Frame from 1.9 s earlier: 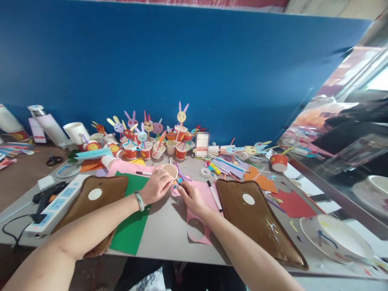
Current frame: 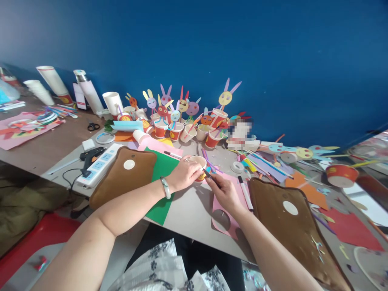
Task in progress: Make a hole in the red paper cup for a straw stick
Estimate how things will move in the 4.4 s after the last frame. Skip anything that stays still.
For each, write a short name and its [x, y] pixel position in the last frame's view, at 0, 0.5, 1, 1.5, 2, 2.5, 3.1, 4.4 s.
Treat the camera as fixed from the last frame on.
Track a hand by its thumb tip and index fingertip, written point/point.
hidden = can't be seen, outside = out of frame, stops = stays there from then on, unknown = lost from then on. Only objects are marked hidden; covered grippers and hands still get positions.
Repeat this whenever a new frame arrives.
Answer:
black pointed cutting tool: [211, 176] [219, 176] [214, 178] [213, 178] [211, 179] [211, 179] [208, 181] [212, 186]
left hand: [203, 170]/[199, 176] [206, 167]/[200, 172] [206, 167]/[205, 168] [204, 167]/[203, 168] [203, 165]/[202, 167] [204, 167]/[201, 170] [203, 170]/[204, 172] [205, 175]/[201, 178]
right hand: [207, 179]/[203, 178] [213, 177]/[211, 177] [212, 179]/[212, 185] [210, 179]/[209, 185] [210, 180]/[207, 181] [211, 181]/[207, 181] [209, 184]/[209, 178] [209, 187]/[210, 193]

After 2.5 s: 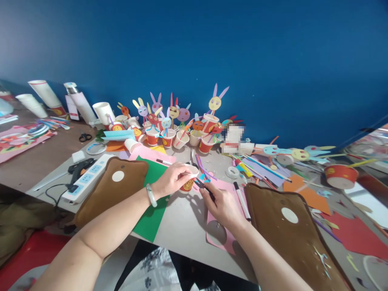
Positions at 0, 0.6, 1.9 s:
left hand: [194, 175]/[192, 178] [193, 178]/[195, 181] [195, 184]/[192, 188]
right hand: [202, 189]/[200, 189] [201, 193]/[202, 186] [200, 196]/[203, 202]

